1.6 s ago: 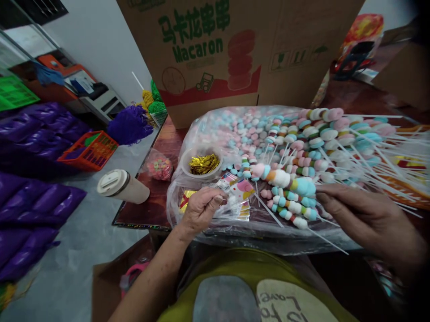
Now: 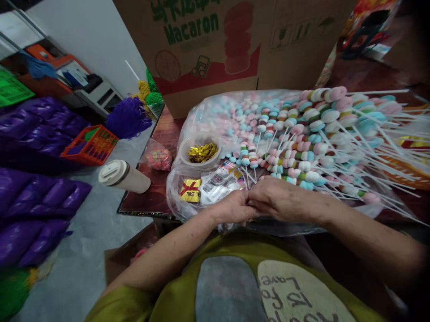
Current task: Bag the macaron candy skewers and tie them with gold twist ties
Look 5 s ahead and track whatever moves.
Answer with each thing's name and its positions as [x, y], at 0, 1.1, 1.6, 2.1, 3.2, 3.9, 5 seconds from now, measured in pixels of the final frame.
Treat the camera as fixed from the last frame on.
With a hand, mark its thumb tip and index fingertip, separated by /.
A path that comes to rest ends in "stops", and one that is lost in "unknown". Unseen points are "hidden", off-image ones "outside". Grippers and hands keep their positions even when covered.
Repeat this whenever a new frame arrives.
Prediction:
pastel macaron candy skewer: hidden [228, 199] [234, 200] [231, 196] [221, 200] [214, 195] [210, 208]
clear printed candy bag: hidden [224, 209] [231, 206] [228, 194] [221, 198] [214, 192] [211, 208]
left hand: [269, 214]/[260, 211] [233, 192]/[238, 198] [234, 187]/[226, 196] [232, 197]/[229, 200] [222, 205]/[224, 207] [223, 203]/[222, 194] [203, 218]/[217, 212]
right hand: [255, 201]/[264, 209] [236, 185]/[236, 184] [236, 182]/[247, 190] [233, 188]/[239, 198] [224, 195]/[224, 191] [221, 189]/[220, 189] [245, 204]/[240, 210]

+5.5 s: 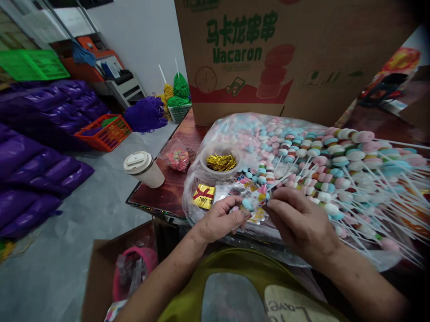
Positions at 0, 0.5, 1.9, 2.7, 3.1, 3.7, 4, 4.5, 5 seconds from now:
pastel macaron candy skewer: [246, 207] [247, 205] [246, 211] [253, 219] [257, 220] [260, 218] [251, 205] [250, 201] [247, 202]
clear printed candy bag: [248, 207] [250, 204] [253, 211] [260, 218] [259, 218] [261, 218] [253, 204] [251, 200] [248, 201]
left hand: [249, 213]/[249, 210] [250, 215]/[247, 202] [246, 220]/[244, 215] [260, 231]/[260, 220] [267, 206]/[265, 206] [269, 209]/[261, 211] [258, 198]/[251, 200] [257, 196]/[252, 198] [252, 196]/[250, 198]
right hand: [273, 210]/[267, 213] [270, 205]/[270, 203] [284, 211]/[286, 211] [274, 224]/[270, 216] [276, 219]/[264, 213] [272, 232]/[262, 222] [271, 224]/[260, 210] [263, 212]/[259, 206] [258, 209]/[254, 207]

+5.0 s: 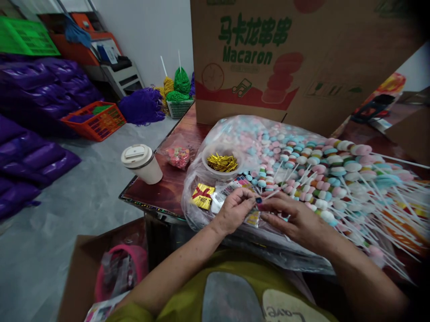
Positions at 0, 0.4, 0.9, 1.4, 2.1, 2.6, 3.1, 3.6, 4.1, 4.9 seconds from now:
pastel macaron candy skewer: [252, 205] [247, 205] [244, 208] [245, 212] [242, 213] [249, 221] [246, 239] [220, 227] [199, 217] [247, 224]
clear printed candy bag: [253, 204] [248, 205] [245, 207] [246, 211] [244, 213] [249, 221] [246, 239] [242, 231] [199, 215] [247, 223]
left hand: [259, 199]/[255, 201] [251, 201]/[250, 204] [245, 201]/[247, 193] [253, 203]/[256, 202] [251, 217]/[257, 207] [265, 220]/[265, 218] [265, 220]/[263, 229] [234, 227]/[233, 228] [202, 196]/[206, 204] [255, 204]/[249, 204]
right hand: [264, 213]/[258, 211] [260, 213]/[254, 207] [258, 208]/[259, 215] [255, 218]/[251, 218] [251, 222]/[257, 232] [262, 215]/[261, 219] [276, 212]/[261, 204] [242, 223]/[245, 237] unknown

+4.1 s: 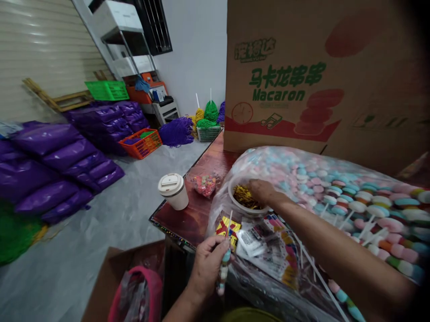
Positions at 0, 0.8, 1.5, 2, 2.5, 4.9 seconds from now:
pastel macaron candy skewer: [224, 265] [288, 298] [288, 295] [284, 308] outside hidden
clear printed candy bag: [224, 262] [288, 295] [288, 295] [284, 308] outside hidden
gold twist tie: hidden [292, 262] [300, 267] [299, 274] [317, 305] hidden
left hand: [230, 239]/[232, 248] [298, 270]/[289, 266] [303, 272]/[293, 269] [308, 286]/[311, 290] [320, 320]/[305, 310] [273, 228]/[260, 225]

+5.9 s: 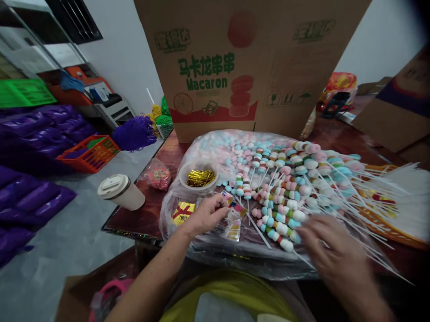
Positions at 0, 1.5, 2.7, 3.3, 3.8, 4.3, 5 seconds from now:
clear printed candy bag: [232, 215] [227, 217] [212, 202] [211, 206] [218, 206] [230, 220] [230, 260]
pastel macaron candy skewer: hidden hidden hidden hidden [255, 206] [256, 218] [256, 240]
left hand: [230, 208]/[226, 211] [231, 228]/[228, 222] [203, 213]/[209, 208] [201, 209]/[208, 210] [208, 210]/[210, 221] [219, 218]/[218, 227] [256, 296]/[245, 277]
right hand: [283, 219]/[277, 226] [233, 217]/[236, 226] [245, 170]/[250, 176] unknown

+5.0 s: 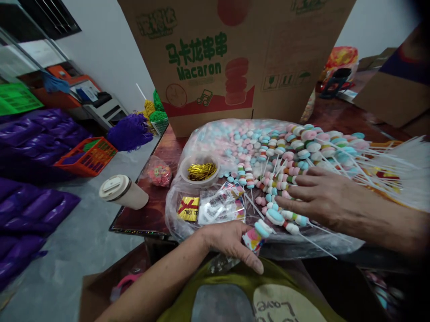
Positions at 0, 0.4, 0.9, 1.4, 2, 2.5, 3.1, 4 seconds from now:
clear printed candy bag: [239, 250] [238, 255] [236, 252] [247, 240] [248, 245] [237, 222] [246, 234] [244, 231]
pastel macaron candy skewer: [263, 229] [264, 232] [264, 236] [266, 234] [265, 245] [253, 223] [255, 234] [258, 228]
left hand: [268, 282]/[255, 264] [267, 285]/[260, 266] [264, 282]/[254, 258] [253, 250]/[252, 237] [269, 281]/[263, 251] [244, 240]/[238, 226] [267, 256]/[261, 245] [262, 265]/[258, 228]
right hand: [290, 207]/[275, 207] [292, 210]/[275, 206] [295, 220]/[279, 217] [303, 226]/[287, 223] [299, 234]/[286, 231] [285, 222]/[275, 225] [287, 228]/[273, 226] [294, 222]/[277, 221]

